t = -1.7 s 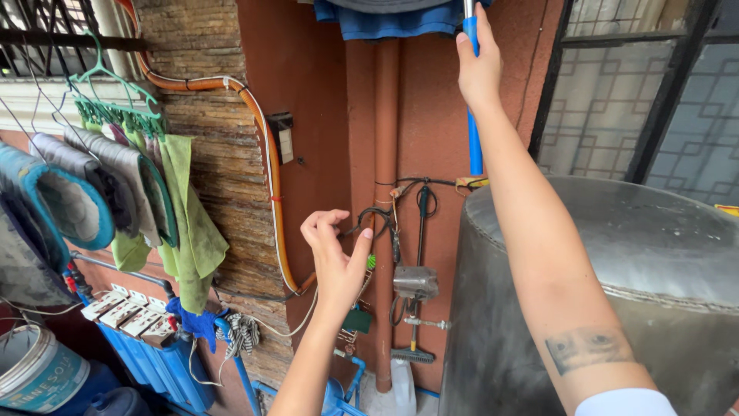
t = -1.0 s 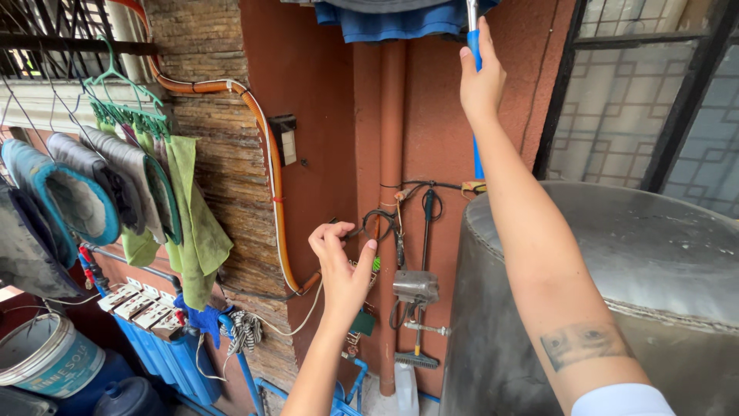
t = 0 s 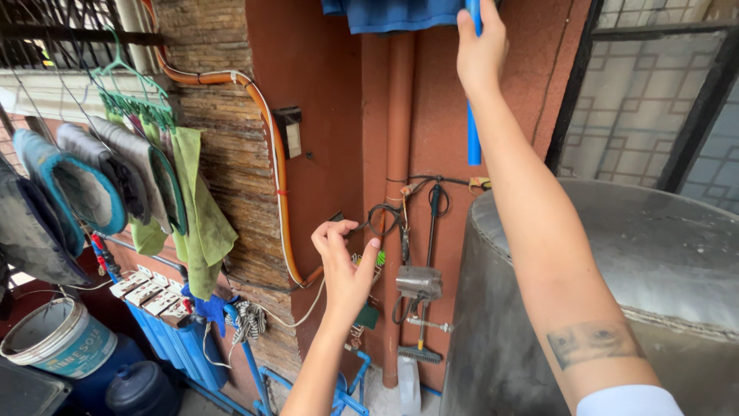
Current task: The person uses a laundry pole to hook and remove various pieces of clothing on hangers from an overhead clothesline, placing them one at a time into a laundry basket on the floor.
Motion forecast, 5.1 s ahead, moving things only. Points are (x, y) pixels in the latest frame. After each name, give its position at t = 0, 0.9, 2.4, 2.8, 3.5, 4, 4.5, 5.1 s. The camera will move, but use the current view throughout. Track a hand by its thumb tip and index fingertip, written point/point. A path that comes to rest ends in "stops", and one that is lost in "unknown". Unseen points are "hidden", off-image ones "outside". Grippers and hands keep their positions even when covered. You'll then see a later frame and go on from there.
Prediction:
metal laundry pole with blue handle: (473, 35) (686, 263) outside outside outside hidden outside hidden
dark gray garment on green hanger: hidden (465, 111) outside outside outside outside outside outside
left hand: (375, 241)/(353, 224) (518, 293)/(470, 235) outside outside outside outside outside outside
right hand: (464, 12)/outside (636, 323)/(696, 297) outside outside outside outside outside unknown

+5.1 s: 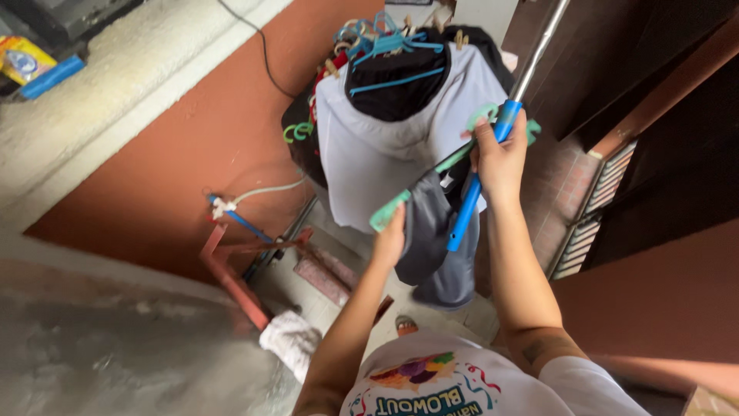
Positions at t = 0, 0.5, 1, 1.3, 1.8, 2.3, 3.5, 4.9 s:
metal laundry pole with blue handle: (522, 83) (505, 39) (372, 99) (121, 239) hidden hidden hidden outside
dark gray garment on green hanger: (436, 231) (429, 137) (446, 165) stops
left hand: (399, 209)/(391, 193) (354, 79)/(356, 77) (403, 298)/(396, 277) outside/(288, 390) outside unknown
right hand: (479, 120)/(492, 113) (472, 168)/(483, 161) (394, 252)/(397, 260) (282, 406)/(277, 393) outside unknown

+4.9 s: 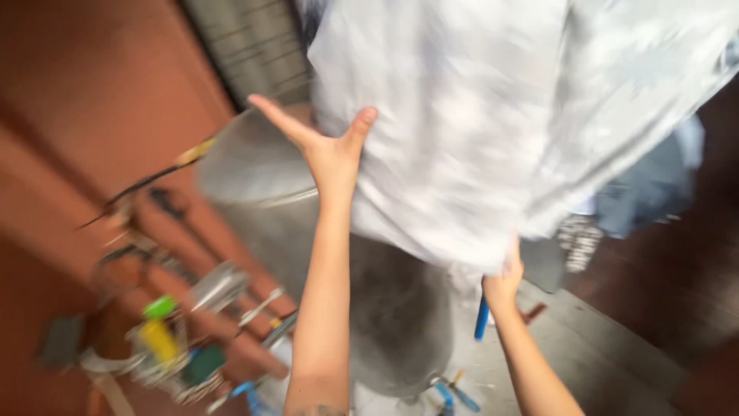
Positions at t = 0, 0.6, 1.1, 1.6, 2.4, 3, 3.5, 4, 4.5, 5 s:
metal laundry pole with blue handle: (485, 300) (602, 192) (606, 227) (546, 196) (137, 134) outside outside outside (343, 96) (513, 134)
gray palm-print shirt on hanger: (497, 116) (590, 144) (600, 152) (583, 148) stops
gray-and-navy shirt and blue shirt on hangers: hidden hidden hidden hidden hidden hidden hidden hidden (57, 60) (447, 125)
left hand: (380, 122)/(279, 100) (578, 183)/(570, 190) (556, 232)/(548, 239) (553, 255)/(543, 250) (173, 266)/(149, 231) outside outside (71, 291)/(16, 271) (139, 168)/outside (484, 166)/(459, 144)
right hand: (497, 247)/(509, 229) (609, 288)/(619, 272) (598, 247)/(610, 241) (543, 276)/(543, 271) (242, 280)/(235, 241) outside outside (51, 60)/(45, 7) (359, 219)/(374, 186) (530, 306)/(530, 292)

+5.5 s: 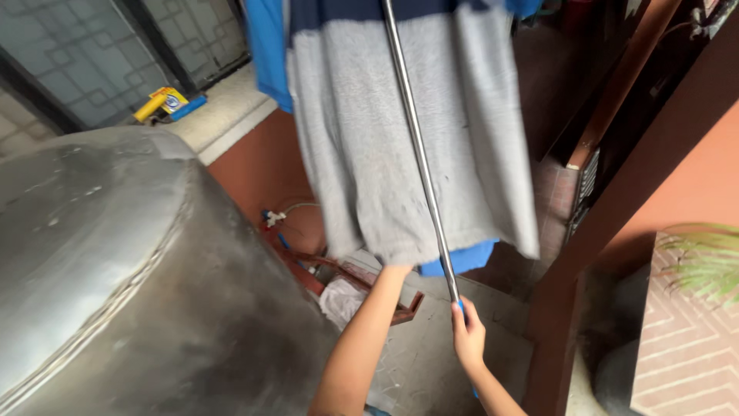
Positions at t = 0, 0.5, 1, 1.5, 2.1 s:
metal laundry pole with blue handle: (425, 173) (432, 190) (371, 201) outside hidden
gray-and-navy shirt and blue shirt on hangers: (404, 127) (413, 133) (404, 151) (404, 151) hidden
left hand: (413, 215)/(409, 214) (417, 246)/(417, 244) (389, 283)/(388, 281) outside unknown
right hand: (454, 305)/(455, 299) (436, 251)/(443, 250) (382, 316)/(381, 306) outside unknown

